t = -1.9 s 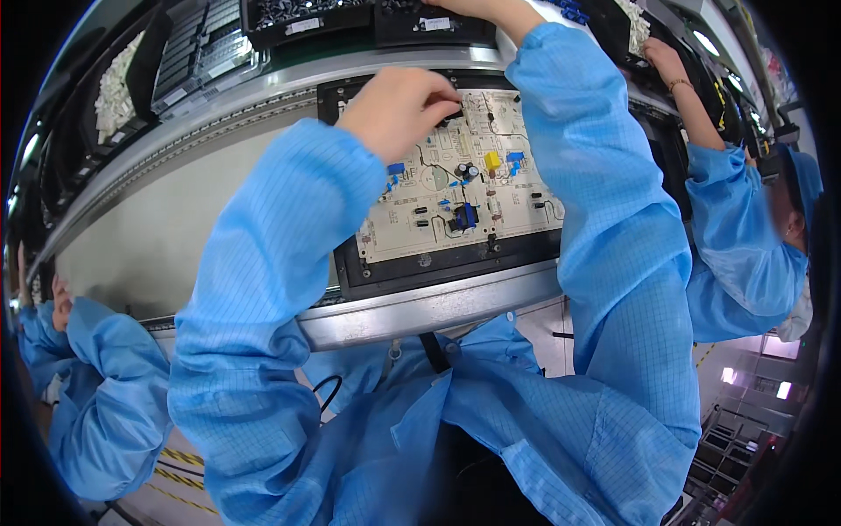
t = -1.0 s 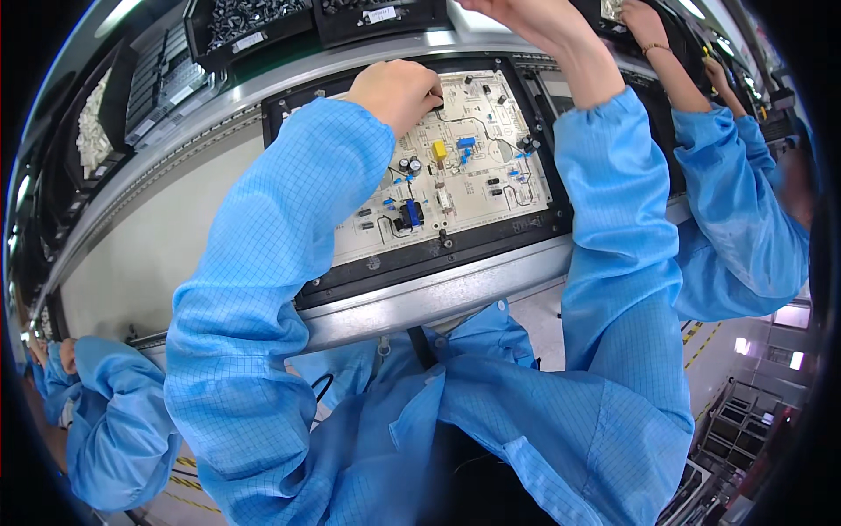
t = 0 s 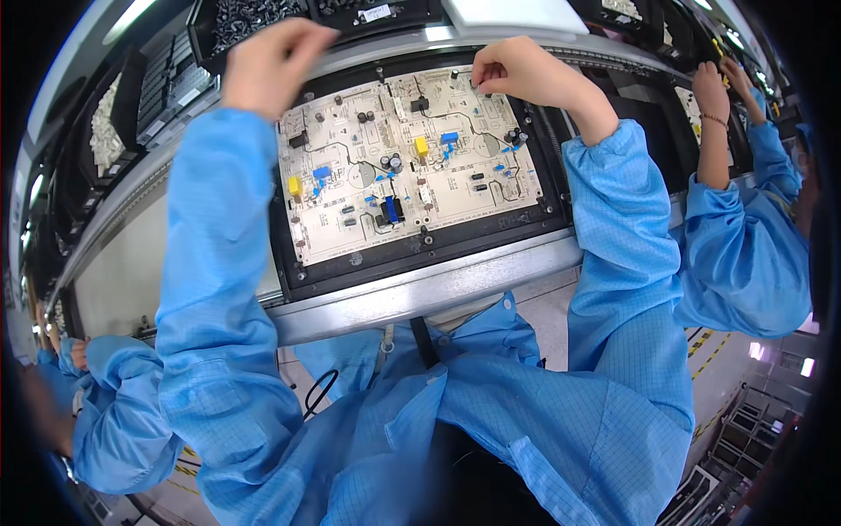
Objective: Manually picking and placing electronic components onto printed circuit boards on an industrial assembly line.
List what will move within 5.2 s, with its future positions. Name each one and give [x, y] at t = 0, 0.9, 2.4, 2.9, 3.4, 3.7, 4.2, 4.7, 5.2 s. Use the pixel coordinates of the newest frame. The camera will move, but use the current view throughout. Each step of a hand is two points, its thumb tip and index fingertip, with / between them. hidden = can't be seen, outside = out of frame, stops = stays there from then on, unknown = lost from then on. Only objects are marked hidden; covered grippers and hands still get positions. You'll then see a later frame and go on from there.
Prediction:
black cylindrical capacitor: [477, 87] [456, 97] stops
blue and black transformer: hidden hidden [506, 204] [506, 200] [503, 185] [487, 182] [479, 191] [451, 188] [442, 186]
black cylindrical capacitor: hidden hidden hidden [401, 190] [405, 174] [404, 167] [412, 178] [422, 206] [406, 200]
left hand: [320, 43]/[316, 35] [250, 29]/[245, 24] [399, 221]/[413, 200] [394, 213]/[412, 187] [391, 200]/[406, 169] [387, 193]/[400, 162] [401, 208]/[405, 178] [418, 224]/[415, 206] [409, 215]/[405, 201]
right hand: [481, 88]/[479, 79] [475, 60]/[476, 49] [497, 224]/[494, 198] [507, 217]/[505, 182] [501, 205]/[496, 172] [489, 201]/[483, 169] [479, 211]/[472, 177] [455, 206]/[452, 176] [450, 194]/[444, 174]

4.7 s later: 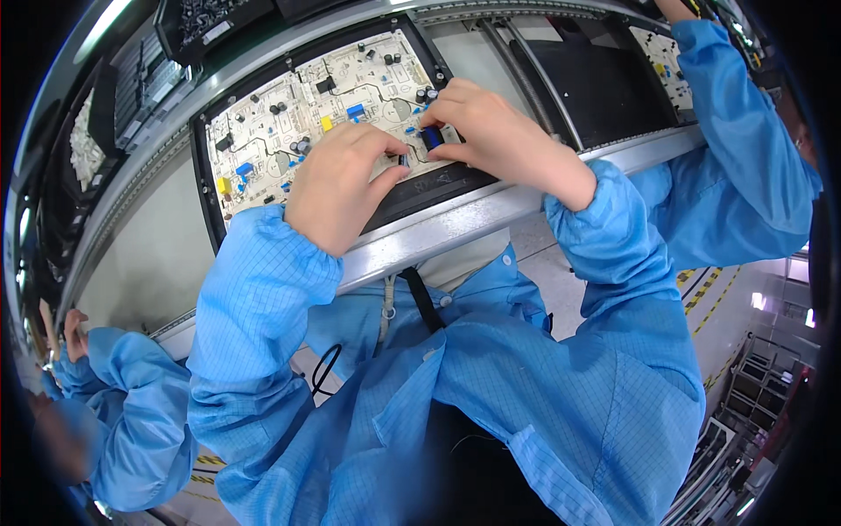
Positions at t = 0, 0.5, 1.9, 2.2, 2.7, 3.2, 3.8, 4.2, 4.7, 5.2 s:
blue and black transformer: [431, 137] [422, 136] [398, 145] [389, 152] [385, 164] [391, 166] [384, 170] stops
black cylindrical capacitor: [403, 159] [387, 156] [375, 162] [376, 167] [377, 180] stops
left hand: [400, 172]/[395, 153] [391, 166]/[385, 152] [382, 171]/[375, 155] [369, 177]/[366, 167] [363, 207]/[346, 183] outside/[347, 509] unknown
right hand: [437, 152]/[431, 122] [431, 141]/[423, 122] [412, 153]/[397, 129] [406, 159]/[386, 133] [399, 174]/[381, 145] [408, 173]/[392, 146] [377, 99]/[361, 84] [432, 57]/[436, 48] [360, 59]/[359, 47] [316, 84]/[307, 78]

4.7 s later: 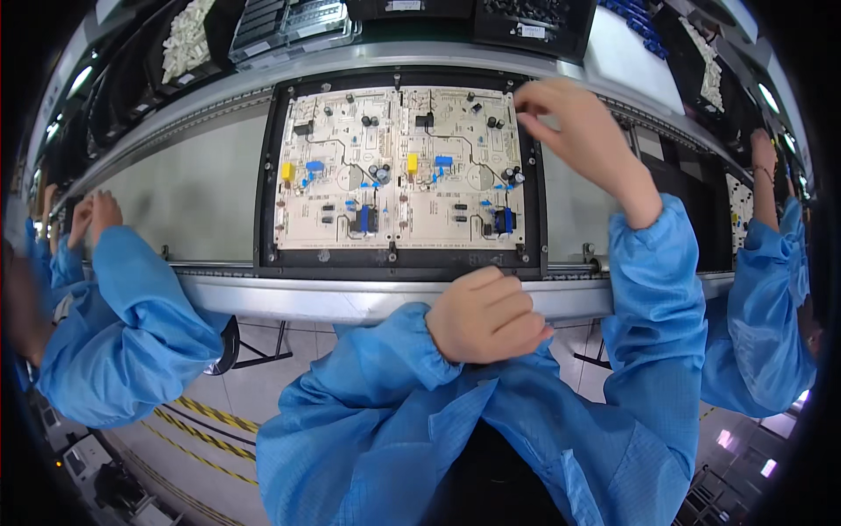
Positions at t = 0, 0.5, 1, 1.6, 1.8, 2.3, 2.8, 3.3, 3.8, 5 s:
small black capacitor: hidden hidden [487, 97] [472, 95] [461, 95] [452, 102] [447, 104] [448, 104] [453, 107] hidden
left hand: [541, 327]/[529, 321] [545, 336]/[527, 329] [539, 349]/[540, 333] [550, 346]/[540, 335] [561, 340]/[540, 333] [555, 327]/[539, 327] [556, 330]/[546, 327] [558, 330]/[557, 322] [573, 329]/[562, 328] [589, 331]/[580, 325]
right hand: [527, 117]/[530, 106] [470, 112]/[465, 103] [491, 102]/[483, 86] [480, 95]/[469, 85] [472, 92]/[459, 84] [456, 99]/[448, 91] [448, 102]/[442, 94] [453, 105]/[447, 96] [461, 109]/[454, 98] [455, 114]/[445, 104]

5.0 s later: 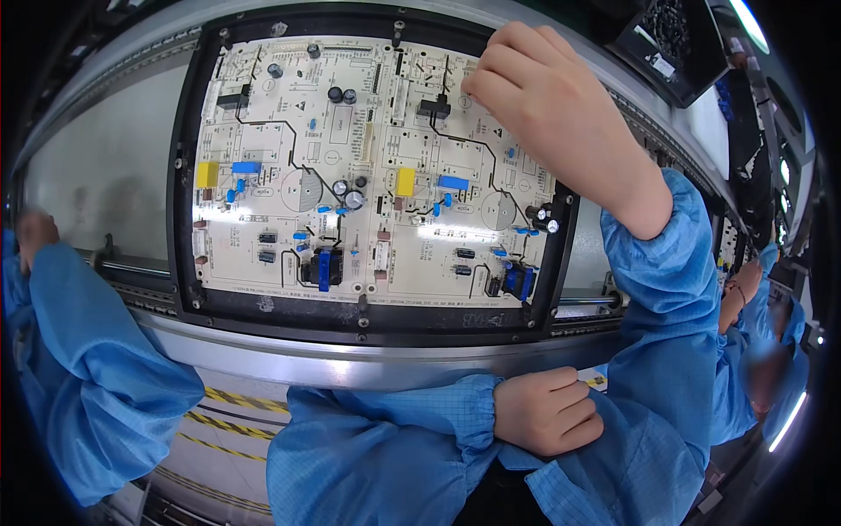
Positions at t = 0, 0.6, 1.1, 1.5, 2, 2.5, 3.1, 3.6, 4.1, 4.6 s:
black pallet with circuit boards: hidden [731, 271] [731, 271] [731, 271] [731, 271] [731, 271] [731, 271] [731, 271] [721, 252] [714, 248]
blue and black transformer: hidden hidden hidden hidden hidden hidden hidden [737, 112] [696, 249] [685, 254]
left hand: [586, 419]/[579, 415] [596, 412]/[596, 411] [626, 414]/[628, 416] outside outside outside [756, 197]/[757, 183] [700, 262]/[688, 262] [632, 194]/[618, 203] [609, 180]/[597, 186]
right hand: [492, 107]/[482, 89] [547, 110]/[532, 71] [684, 205]/[687, 202] [675, 220]/[677, 206] [665, 234]/[663, 227] [680, 212]/[677, 201] [733, 119]/[736, 114] [733, 109]/[739, 113] [689, 250]/[699, 248] [677, 254]/[686, 254]

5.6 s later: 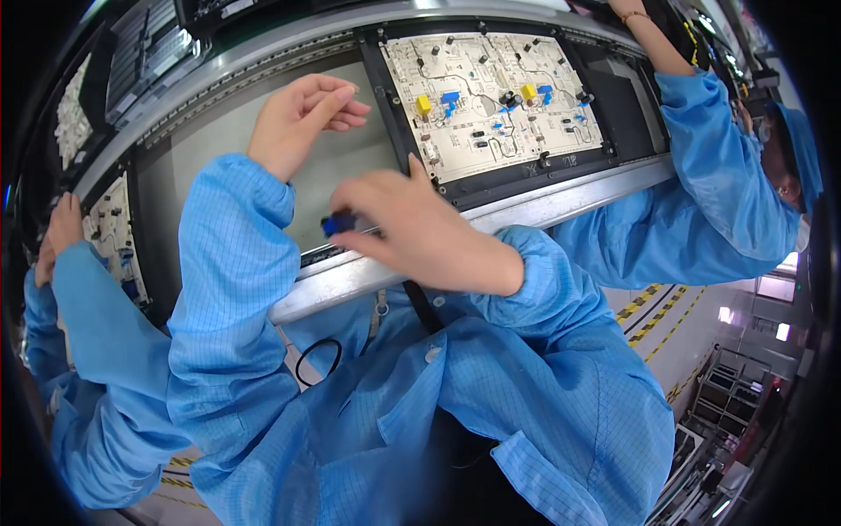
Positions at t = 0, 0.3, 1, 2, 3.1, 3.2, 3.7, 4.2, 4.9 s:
black pallet with circuit boards: [493, 105] [410, 126] stops
blue and black transformer: [338, 224] [383, 214] [455, 183] [458, 159] [443, 162] [444, 161] [433, 172] stops
black cylindrical capacitor: hidden [199, 183] [241, 170] [257, 159] [365, 167] [393, 171] [445, 158] [455, 137] [478, 139]
left hand: [349, 95]/[353, 89] [226, 165]/[237, 142] [257, 167]/[264, 143] [274, 155]/[283, 133] [371, 176]/[372, 152] [389, 182]/[388, 159] [433, 178]/[429, 163] [443, 161]/[438, 148] [449, 163]/[448, 150]
right hand: [352, 238]/[351, 212] [319, 277]/[308, 239] [420, 233]/[420, 183] [454, 188]/[441, 153] [455, 179]/[437, 146] [458, 177]/[441, 145] [444, 119]/[434, 83] outside outside

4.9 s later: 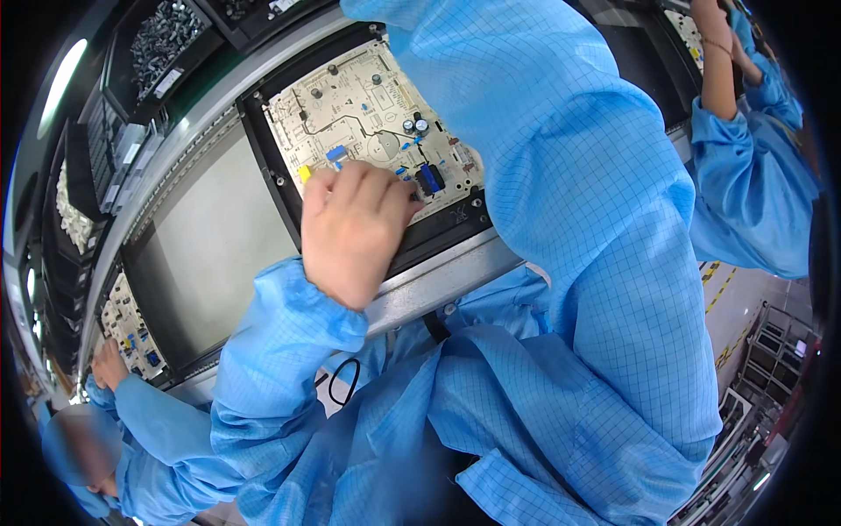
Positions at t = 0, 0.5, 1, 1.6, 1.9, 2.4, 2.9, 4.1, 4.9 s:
black cylindrical capacitor: [414, 197] [377, 235] [333, 299] stops
black cylindrical capacitor: hidden hidden [272, 120] [287, 146] [288, 144] [311, 148] [273, 158] stops
left hand: [405, 209]/[400, 197] [391, 230]/[377, 217] [96, 172]/[90, 174] [112, 139]/[95, 148] [99, 142]/[85, 150] [193, 183]/[190, 166] [232, 183]/[232, 159] [236, 189]/[235, 175] [104, 145]/[97, 149]
right hand: outside [270, 52]/[276, 35] [319, 103]/[312, 87] [319, 118]/[310, 111] [314, 122]/[305, 117] [321, 127]/[324, 116] [257, 115]/[259, 94] outside [396, 23]/[394, 8]

